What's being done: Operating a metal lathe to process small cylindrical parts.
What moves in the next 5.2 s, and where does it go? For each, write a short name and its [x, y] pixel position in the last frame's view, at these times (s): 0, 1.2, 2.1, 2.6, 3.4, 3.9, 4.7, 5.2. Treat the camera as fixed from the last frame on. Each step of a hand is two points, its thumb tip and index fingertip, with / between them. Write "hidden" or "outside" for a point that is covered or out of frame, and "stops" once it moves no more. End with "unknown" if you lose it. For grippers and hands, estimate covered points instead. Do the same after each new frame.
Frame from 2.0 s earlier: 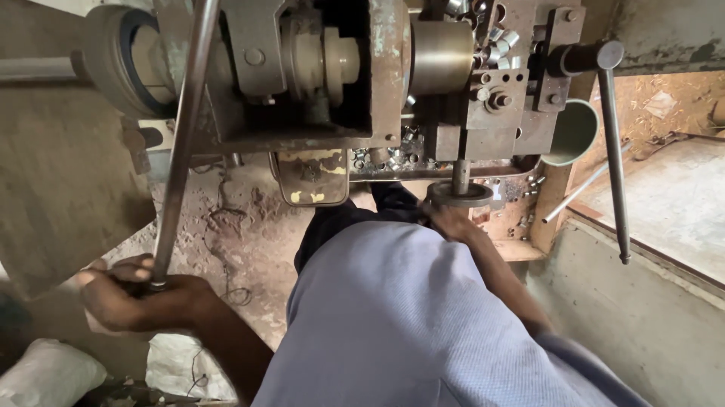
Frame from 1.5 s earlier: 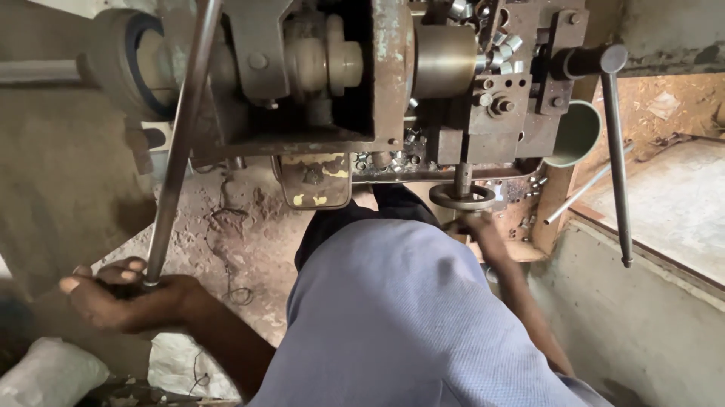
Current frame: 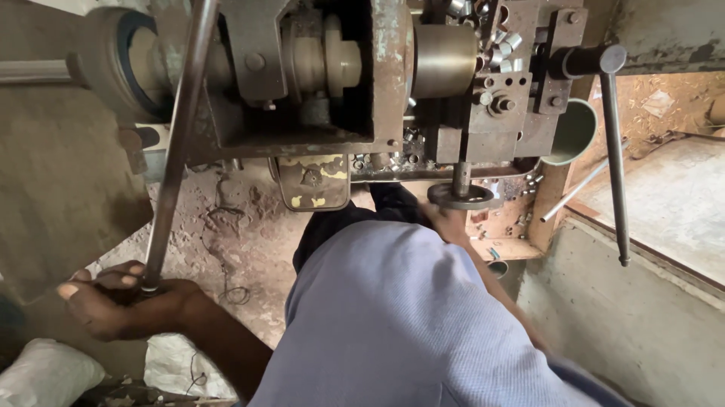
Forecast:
left hand: [64, 298]/[111, 285] [60, 297]/[99, 270] [62, 296]/[109, 284] [67, 299]/[120, 281] [51, 280]/[87, 256] [59, 281]/[98, 263] [66, 285]/[117, 279] [109, 275]/[90, 265]
right hand: [436, 196]/[438, 195] [451, 198]/[449, 194] [519, 188]/[481, 200] [454, 201]/[449, 194] [456, 210]/[443, 220] [493, 196]/[470, 212] [496, 191]/[473, 191] [471, 207]/[461, 217]

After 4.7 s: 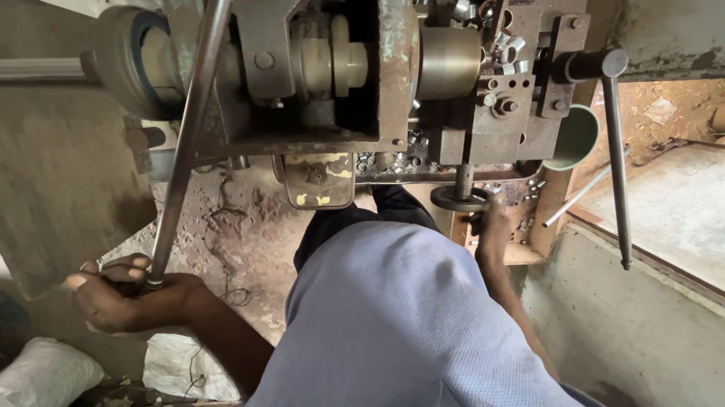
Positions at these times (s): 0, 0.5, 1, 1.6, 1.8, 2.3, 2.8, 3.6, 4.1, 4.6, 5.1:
left hand: [68, 283]/[118, 278] [110, 274]/[92, 263] [62, 284]/[98, 268] [69, 286]/[102, 276] [102, 275]/[67, 277] [113, 270]/[72, 284] [70, 294]/[110, 272] [58, 288]/[104, 270] [63, 290]/[104, 277] [62, 286]/[106, 272] [63, 286]/[115, 273]
right hand: [496, 196]/[474, 195] [472, 212]/[462, 222] [422, 212]/[430, 209] [488, 201]/[468, 219] [514, 198]/[478, 211] [518, 194]/[478, 204] [458, 203]/[452, 195] [458, 219]/[454, 215] [493, 198]/[467, 198] [516, 194]/[478, 212] [464, 201]/[458, 202]

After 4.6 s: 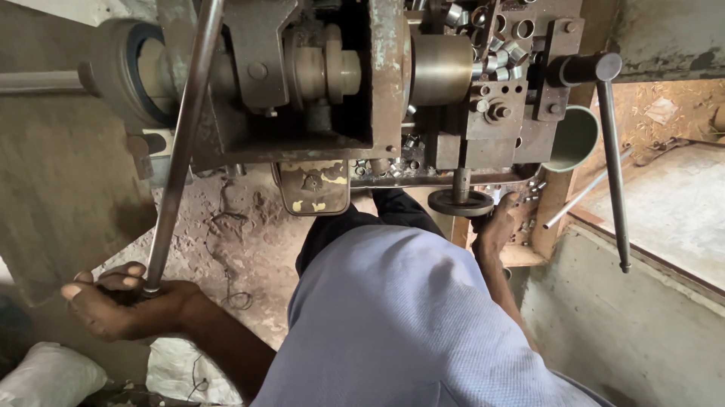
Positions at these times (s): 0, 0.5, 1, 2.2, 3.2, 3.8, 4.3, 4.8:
left hand: [64, 295]/[107, 281] [64, 296]/[116, 281] [144, 279]/[144, 282] [112, 292]/[75, 289] [127, 270]/[87, 279] [104, 288]/[77, 273] [70, 299]/[106, 267] [73, 299]/[103, 269]
right hand: [516, 196]/[478, 214] [465, 203]/[459, 204] [432, 206]/[431, 204] [519, 196]/[481, 212] [464, 224]/[452, 223] [476, 213]/[462, 227] [508, 195]/[476, 197] [519, 193]/[483, 200]

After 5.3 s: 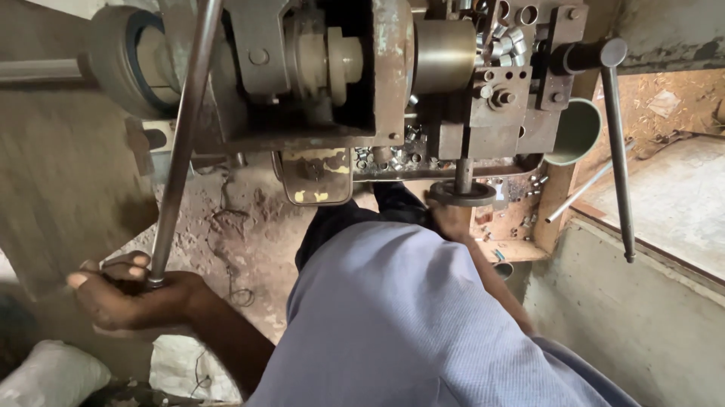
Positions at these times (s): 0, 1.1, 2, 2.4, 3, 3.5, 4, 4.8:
left hand: [76, 288]/[107, 259] [65, 288]/[100, 264] [109, 292]/[74, 285] [107, 273]/[69, 283] [154, 277]/[110, 281] [103, 288]/[76, 277] [67, 293]/[105, 266] [106, 276]/[71, 275]
right hand: [429, 197]/[434, 198] [449, 210]/[446, 199] [515, 190]/[480, 194] [431, 202]/[432, 193] [450, 201]/[441, 194] [451, 206]/[453, 198] [516, 193]/[478, 206] [433, 199]/[437, 200]

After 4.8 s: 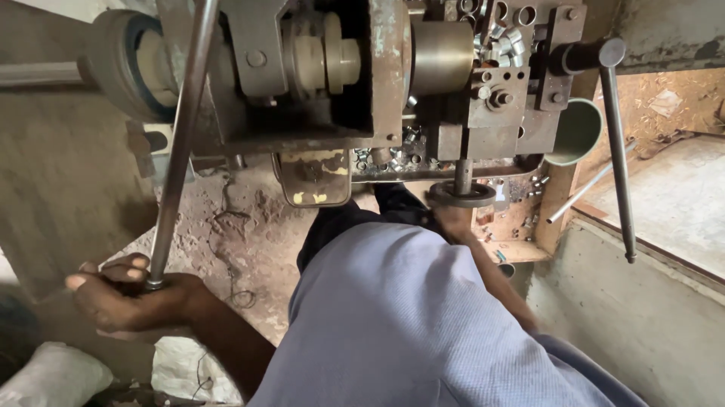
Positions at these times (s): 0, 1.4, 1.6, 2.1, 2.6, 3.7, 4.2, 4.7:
left hand: [106, 277]/[71, 276] [67, 292]/[106, 278] [91, 299]/[94, 267] [74, 298]/[96, 270] [98, 289]/[76, 276] [69, 296]/[110, 279] [124, 283]/[74, 289] [98, 292]/[129, 287]
right hand: [433, 198]/[437, 200] [498, 193]/[472, 193] [518, 193]/[481, 208] [518, 190]/[486, 213] [482, 212]/[476, 219] [471, 207]/[459, 215] [518, 194]/[484, 219] [446, 203]/[447, 197]

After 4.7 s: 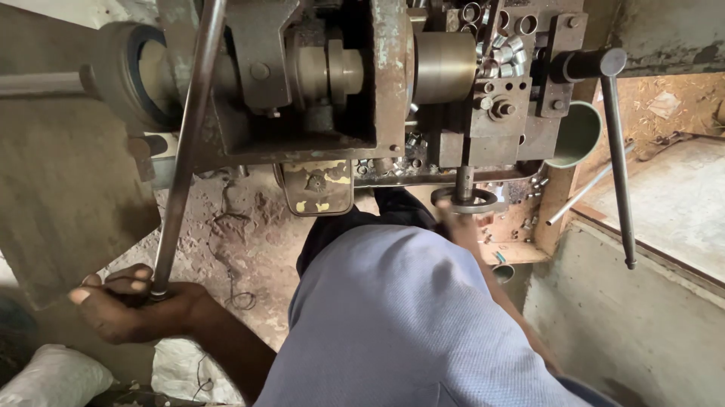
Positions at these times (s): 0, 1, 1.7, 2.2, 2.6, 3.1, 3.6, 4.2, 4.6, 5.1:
left hand: [97, 292]/[128, 285] [69, 297]/[99, 272] [73, 294]/[114, 277] [106, 302]/[101, 279] [119, 284]/[86, 281] [150, 282]/[111, 289] [71, 300]/[110, 281] [75, 301]/[122, 289] [119, 294]/[83, 290] [80, 304]/[116, 283]
right hand: [447, 201]/[448, 196] [464, 219]/[460, 223] [519, 195]/[486, 210] [517, 193]/[489, 211] [467, 202]/[460, 204] [459, 204]/[445, 196] [453, 204]/[449, 200] [520, 196]/[485, 210] [517, 191]/[482, 211] [481, 212]/[473, 205]

